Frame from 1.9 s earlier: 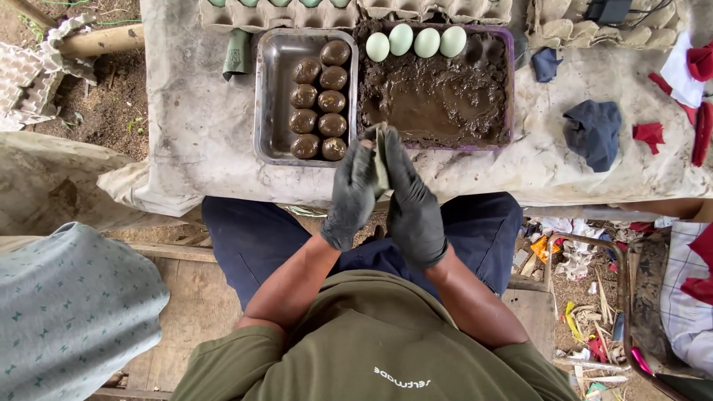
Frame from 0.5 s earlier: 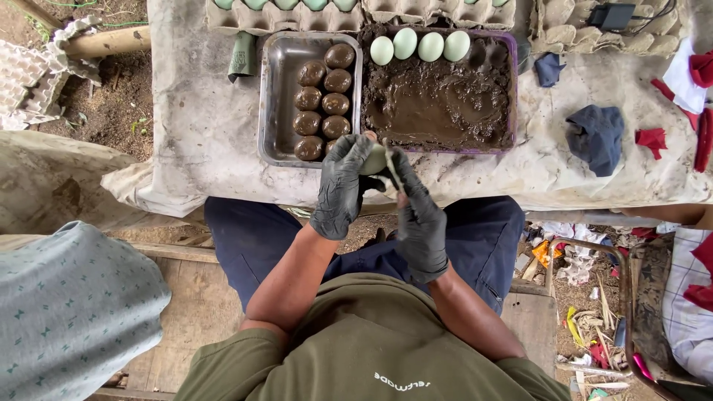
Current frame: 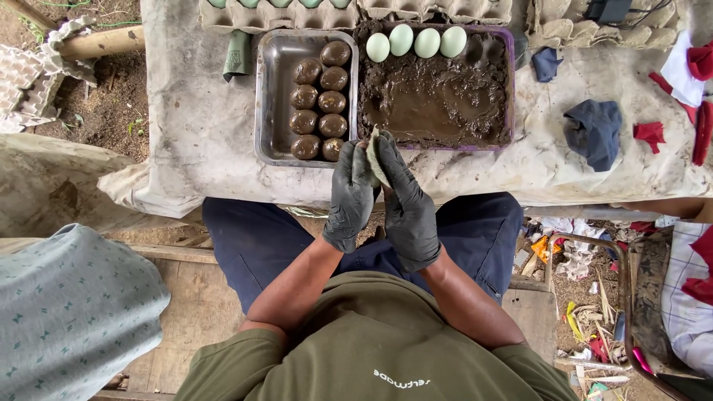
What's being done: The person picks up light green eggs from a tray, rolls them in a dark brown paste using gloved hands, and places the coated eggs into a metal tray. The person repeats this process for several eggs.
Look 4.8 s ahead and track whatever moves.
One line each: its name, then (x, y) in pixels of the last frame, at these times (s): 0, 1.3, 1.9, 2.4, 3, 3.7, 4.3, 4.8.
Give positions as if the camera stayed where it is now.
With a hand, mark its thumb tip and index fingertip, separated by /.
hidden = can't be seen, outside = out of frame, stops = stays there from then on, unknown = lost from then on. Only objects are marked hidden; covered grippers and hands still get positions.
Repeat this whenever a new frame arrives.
gray-green piece of sandpaper: (377, 159) (364, 186) (379, 173) (364, 185) (370, 176) (367, 185) (371, 175) (378, 176)
left hand: (361, 144)/(370, 141) (322, 134)/(344, 134) (356, 144)/(370, 149) (340, 134)/(351, 134) (349, 137)/(362, 143) (354, 145)/(372, 149) (356, 153)/(368, 143) (362, 151)/(375, 146)
right hand: (378, 178)/(379, 142) (390, 214)/(361, 176) (373, 178)/(369, 142) (384, 212)/(362, 161) (383, 195)/(376, 155) (375, 203)/(368, 167) (376, 197)/(375, 152) (378, 195)/(378, 155)

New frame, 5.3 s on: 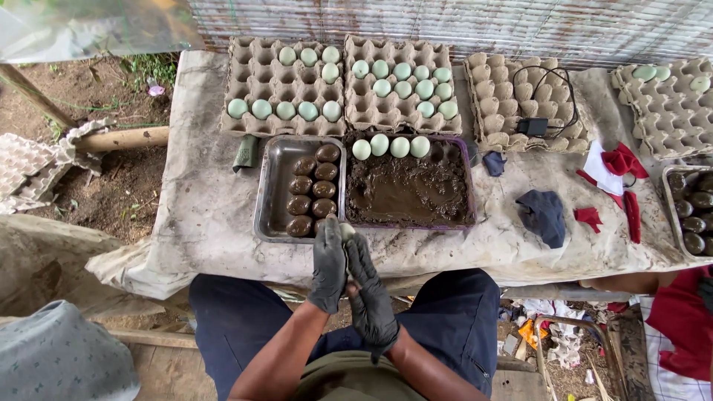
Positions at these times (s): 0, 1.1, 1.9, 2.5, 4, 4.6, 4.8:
light green egg: (345, 234) hidden (342, 226) hidden (347, 249) (367, 264) (354, 238)
gray-green piece of sandpaper: (349, 267) (358, 258) (347, 256) (359, 243) (360, 256) (373, 250) (360, 253)
left hand: (329, 221)/(344, 223) (339, 228)/(353, 231) (321, 212)/(332, 205) (342, 221)/(343, 196) (331, 222)/(334, 208) (357, 228)/(364, 206) (342, 211)/(346, 195)
right hand: (350, 283)/(350, 239) (358, 277)/(358, 238) (363, 272)/(346, 233) (376, 258)/(361, 216) (367, 283)/(356, 238) (382, 271)/(362, 231) (375, 276)/(359, 230)

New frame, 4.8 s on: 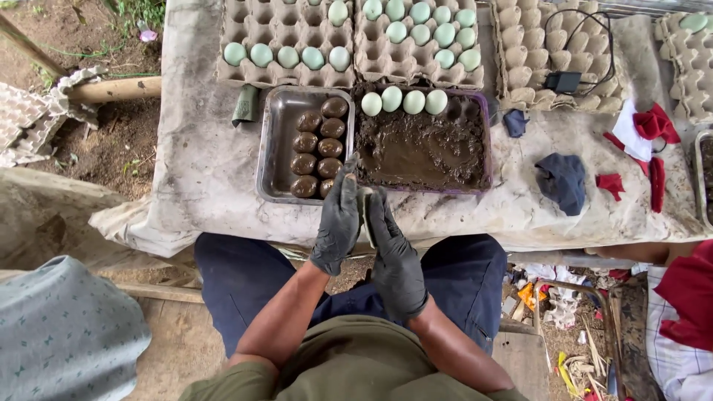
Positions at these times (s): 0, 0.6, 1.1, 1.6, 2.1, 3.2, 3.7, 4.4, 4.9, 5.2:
light green egg: (362, 202) (363, 189) (371, 194) hidden hidden (355, 184) (372, 204) hidden hidden hidden
gray-green piece of sandpaper: (369, 218) (377, 206) (388, 184) (383, 203) (376, 208) (374, 220) (407, 209) (377, 212) (367, 220) (365, 221)
left hand: (350, 172)/(355, 155) (344, 165)/(368, 172) (357, 170)/(363, 169) (376, 186)/(376, 179) (369, 184)/(377, 178) (346, 166)/(356, 168) (393, 211)/(380, 189) (380, 221)/(379, 186) (383, 209)/(371, 177) (378, 208)/(371, 183)
right hand: (384, 242)/(369, 193) (397, 234)/(379, 180) (398, 210)/(390, 165) (387, 223)/(388, 182) (391, 229)/(380, 185) (389, 233)/(376, 192) (406, 209)/(405, 186) (400, 231)/(379, 186) (389, 242)/(365, 200) (388, 239)/(368, 196)

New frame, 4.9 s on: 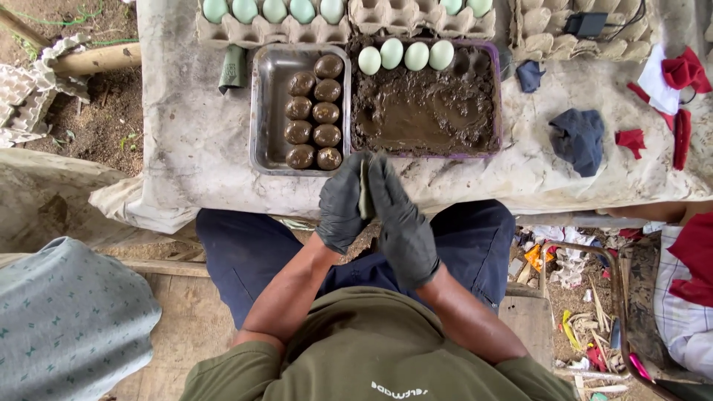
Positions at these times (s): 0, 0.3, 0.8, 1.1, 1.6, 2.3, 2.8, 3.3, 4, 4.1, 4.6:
light green egg: hidden hidden (375, 176) hidden hidden hidden (365, 195) (368, 195) (372, 196) stops
gray-green piece of sandpaper: (365, 188) (364, 190) (386, 169) (370, 187) (373, 183) (365, 207) (382, 209) (374, 194) (378, 196) stops
left hand: (383, 175)/(371, 141) (378, 175)/(370, 147) (395, 185)/(376, 158) (379, 180)/(373, 161) (393, 195)/(387, 176) (392, 194)/(393, 189) (388, 215)/(378, 193) (391, 204)/(388, 188) (374, 198)/(365, 184) (389, 198)/(387, 212) (383, 218)/(386, 186)
right hand: (390, 211)/(363, 167) (389, 208)/(366, 163) (380, 188)/(380, 151) (378, 196)/(370, 159) (372, 191)/(371, 153) (368, 225)/(354, 195) (375, 227)/(368, 194) (366, 199)/(368, 163) (366, 199)/(372, 165) (363, 194)/(361, 166) (364, 195)/(367, 159)

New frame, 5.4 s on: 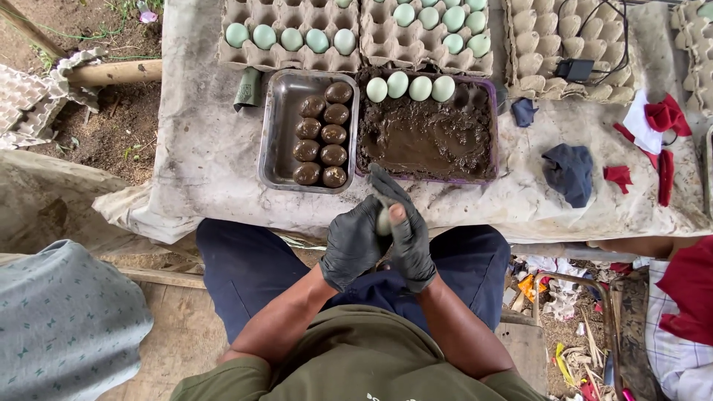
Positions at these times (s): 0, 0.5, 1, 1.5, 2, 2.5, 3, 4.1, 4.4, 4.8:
light green egg: (384, 221) (386, 229) (379, 218) (371, 206) (367, 204) (362, 202) (357, 200) (394, 225) (381, 214) (366, 201)
gray-green piece of sandpaper: (382, 199) (391, 195) (370, 217) (382, 205) (382, 204) (382, 202) (411, 199) (403, 187) (383, 208) (377, 214)
left hand: (395, 225)/(385, 206) (403, 235)/(394, 210) (372, 224)/(371, 208) (382, 212)/(371, 189) (381, 220)/(379, 198) (384, 208)/(384, 195) (372, 181)/(370, 181) (386, 203)/(395, 203) (367, 198)/(377, 200) (357, 187)/(366, 194)
right hand: (387, 196)/(371, 179) (387, 213)/(373, 174) (364, 225)/(362, 191) (374, 213)/(374, 190) (374, 218)/(363, 182) (380, 220)/(380, 178) (421, 209)/(406, 198) (409, 179)/(421, 165) (376, 209)/(381, 173) (370, 220)/(381, 185)

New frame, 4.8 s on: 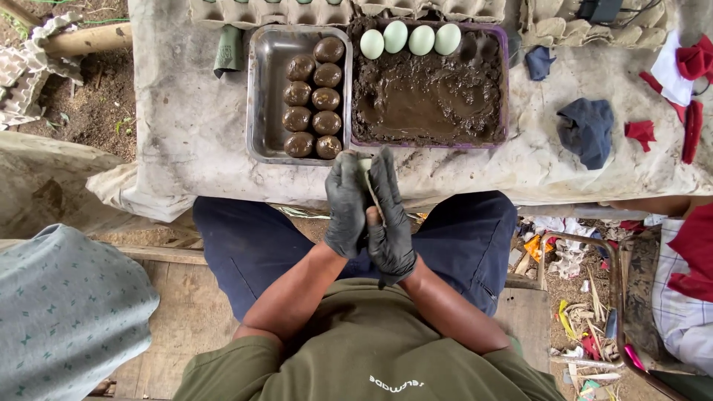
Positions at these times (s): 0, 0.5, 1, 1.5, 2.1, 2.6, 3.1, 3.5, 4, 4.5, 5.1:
light green egg: (363, 172) (352, 150) (363, 162) (372, 167) (371, 165) (376, 169) (382, 172) (386, 175) (389, 187) hidden hidden
gray-green piece of sandpaper: (372, 189) (405, 180) (374, 173) (384, 174) (380, 168) (378, 171) (376, 175) (403, 167) (406, 140) (372, 174) hidden
left hand: (353, 156)/(363, 164) (335, 127)/(361, 129) (342, 141)/(339, 131) (353, 146)/(375, 141) (364, 137)/(375, 131) (359, 157)/(368, 142) (345, 145)/(373, 141) (378, 149)/(382, 146) (384, 161)/(372, 170) (353, 155)/(367, 144) (389, 190)/(367, 154)
right hand: (365, 197)/(376, 157) (396, 182)/(389, 158) (367, 194)/(375, 145) (371, 191)/(372, 162) (387, 203)/(389, 164) (372, 191)/(368, 146) (376, 184)/(373, 139) (400, 170)/(404, 142) (409, 148)/(403, 123) (365, 189)/(368, 136) (378, 183)/(371, 139)

